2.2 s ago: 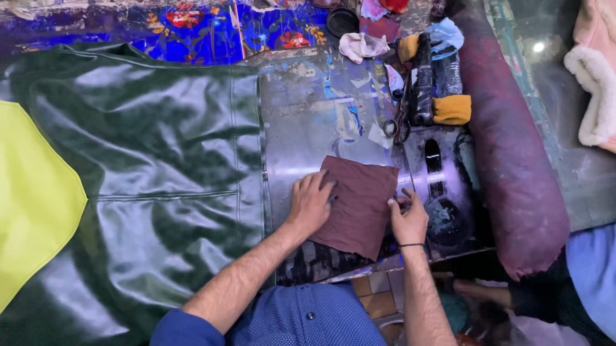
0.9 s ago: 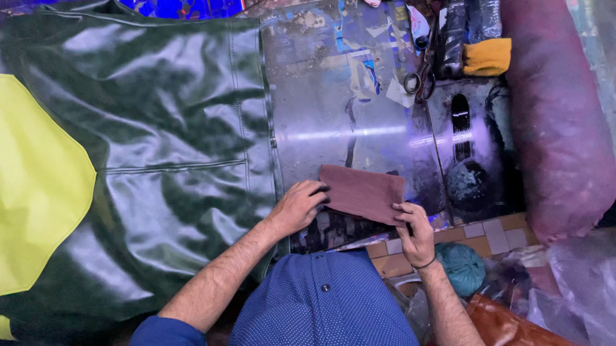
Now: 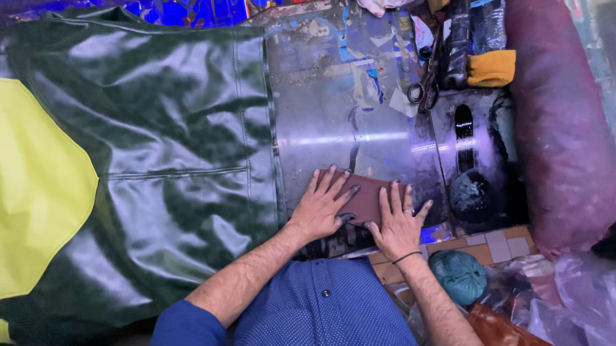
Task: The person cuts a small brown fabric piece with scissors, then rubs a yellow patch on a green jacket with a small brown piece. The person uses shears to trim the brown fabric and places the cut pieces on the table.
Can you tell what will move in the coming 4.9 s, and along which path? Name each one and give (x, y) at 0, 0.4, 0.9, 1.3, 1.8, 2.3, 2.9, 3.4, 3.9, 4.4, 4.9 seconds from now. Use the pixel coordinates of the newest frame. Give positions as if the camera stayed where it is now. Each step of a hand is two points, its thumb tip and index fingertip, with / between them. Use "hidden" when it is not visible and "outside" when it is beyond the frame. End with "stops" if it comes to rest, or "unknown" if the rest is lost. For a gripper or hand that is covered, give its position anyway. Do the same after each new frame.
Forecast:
brown fabric piece: (366, 200) (373, 202) (361, 228) (346, 227) (337, 226) (340, 235) (344, 246) (340, 230) (342, 230) (332, 225) (345, 232)
left hand: (343, 220)/(353, 187) (350, 213)/(359, 182) (369, 211)/(372, 213) (338, 228)/(346, 212) (328, 219)/(334, 200) (331, 224)/(346, 212) (309, 234)/(331, 231) (303, 228)/(327, 215) (313, 221)/(337, 207) (320, 205)/(333, 196) (330, 216)/(335, 206)
right hand: (369, 222)/(383, 188) (397, 202)/(409, 188) (401, 192)/(415, 169) (375, 239)/(359, 223) (357, 231)/(348, 214) (357, 244)/(356, 243) (379, 249)/(372, 243) (366, 235)/(375, 218) (373, 231)/(373, 217) (342, 245)/(340, 224) (355, 238)/(370, 214)

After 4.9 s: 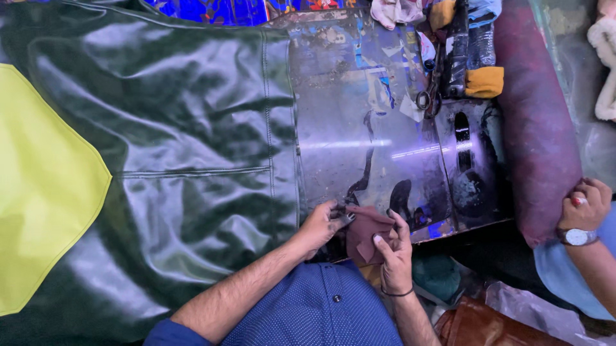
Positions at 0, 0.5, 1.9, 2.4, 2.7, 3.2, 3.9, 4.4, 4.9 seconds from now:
brown fabric piece: (367, 234) (369, 233) (360, 230) (359, 228) (360, 240) (360, 231) (352, 233) (363, 233) (358, 226)
left hand: (352, 218)/(355, 209) (354, 234)/(354, 220) (341, 236)/(352, 220) (332, 234)/(343, 219) (342, 233)/(345, 214) (341, 219)/(341, 206) (343, 238)/(344, 218) (355, 240)/(357, 222) (351, 242)/(354, 227)
right hand: (377, 239)/(388, 215) (383, 245)/(381, 238) (366, 244)/(371, 227) (366, 241)/(369, 227) (372, 239)/(370, 227) (377, 239)/(376, 224) (378, 238)/(364, 224) (360, 241)/(367, 227) (360, 235)/(362, 225)

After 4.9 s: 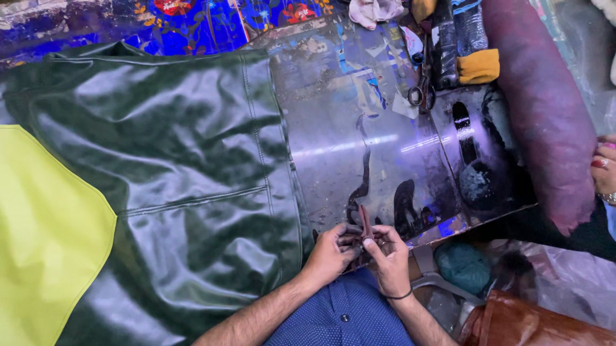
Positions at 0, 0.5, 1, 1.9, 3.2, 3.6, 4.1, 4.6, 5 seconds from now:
brown fabric piece: (366, 232) (365, 219) (365, 191) stops
large metal shears: (424, 83) (424, 83) (424, 78) (444, 140) (411, 258) (415, 245) (415, 240) (419, 243) (417, 238)
left hand: (360, 249)/(362, 234) (328, 202)/(325, 197) (337, 198)/(323, 172) (335, 205)/(326, 182) (382, 217)/(386, 206) (383, 211)/(385, 209) stops
right hand: (369, 241)/(370, 230) (406, 200)/(403, 194) (420, 98)/(430, 88) (437, 159)/(432, 155) (417, 276)/(407, 277) (417, 252)/(408, 259) (410, 253)/(411, 258) (421, 251)/(412, 257) (411, 251)/(414, 256)

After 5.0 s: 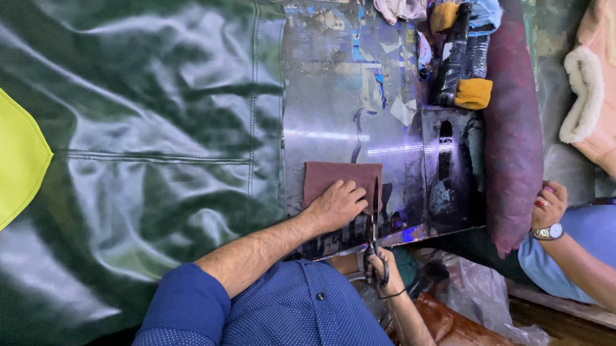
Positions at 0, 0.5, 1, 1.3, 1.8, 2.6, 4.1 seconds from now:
large metal shears: (373, 239) (377, 235) (379, 232) (379, 227) (382, 225) (382, 218) (388, 192)
right hand: (367, 251)/(368, 256) (374, 247)/(369, 251) (380, 243)/(372, 250) (375, 238)/(375, 243) (378, 234)/(376, 242) (376, 228)/(374, 235) (386, 205)/(385, 214)

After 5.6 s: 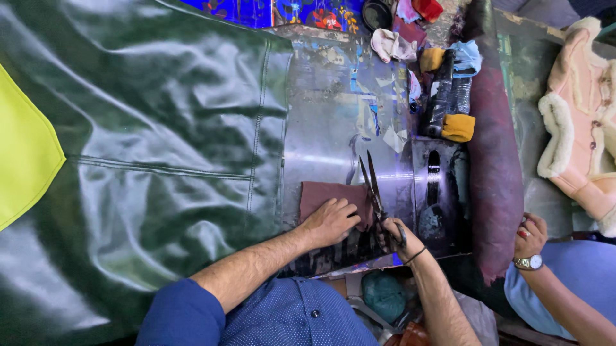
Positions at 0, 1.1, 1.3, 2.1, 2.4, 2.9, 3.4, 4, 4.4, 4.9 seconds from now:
brown fabric piece: (334, 205) (307, 208) (313, 194) (318, 186) (315, 185) (319, 186) (322, 182) stops
large metal shears: (378, 207) (359, 188) (352, 155) (368, 269) (361, 271) (354, 275) (334, 277) (340, 263) (338, 260) (332, 259)
narrow V-shaped brown fabric strip: hidden (350, 206) (348, 180) (374, 164) stops
left hand: (344, 234)/(354, 222) (324, 230)/(315, 196) (321, 226)/(327, 190) (326, 230)/(331, 212) (322, 223)/(321, 210) (319, 229)/(327, 196) (309, 230)/(328, 195) (316, 229)/(325, 195) (328, 209)/(336, 225) (328, 198)/(341, 209)
right hand: (379, 217)/(377, 229) (354, 212)/(364, 212) (345, 174)/(361, 173) (387, 287)/(367, 290) (377, 284)/(356, 290) (373, 292)/(351, 298) (352, 293)/(330, 298) (351, 286)/(326, 280) (351, 283)/(324, 281) (344, 282)/(318, 282)

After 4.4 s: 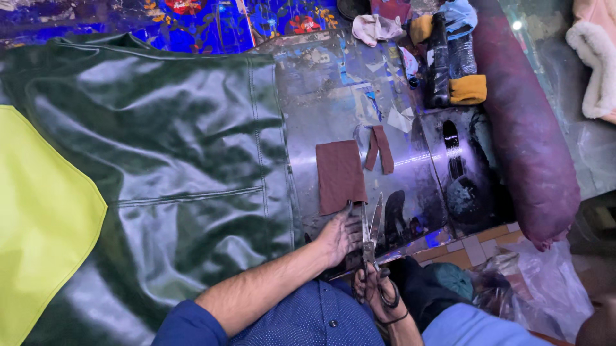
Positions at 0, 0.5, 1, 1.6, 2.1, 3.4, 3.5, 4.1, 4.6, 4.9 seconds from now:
large metal shears: (370, 252) (364, 251) (355, 246) (353, 238) (353, 234) (357, 224) (357, 222) (362, 219) (363, 215) (366, 213)
left hand: (349, 204)/(363, 217) (346, 192)/(363, 201) (348, 202)/(357, 212) (345, 207)/(353, 221) stops
right hand: (386, 272)/(361, 275) (380, 272)/(354, 277) (366, 263)/(340, 263) (357, 246)/(339, 254) (359, 248)/(338, 246) (359, 233)/(343, 237) (357, 233)/(344, 237) (363, 227)/(347, 232) (362, 224)/(350, 229) (369, 221)/(352, 227)

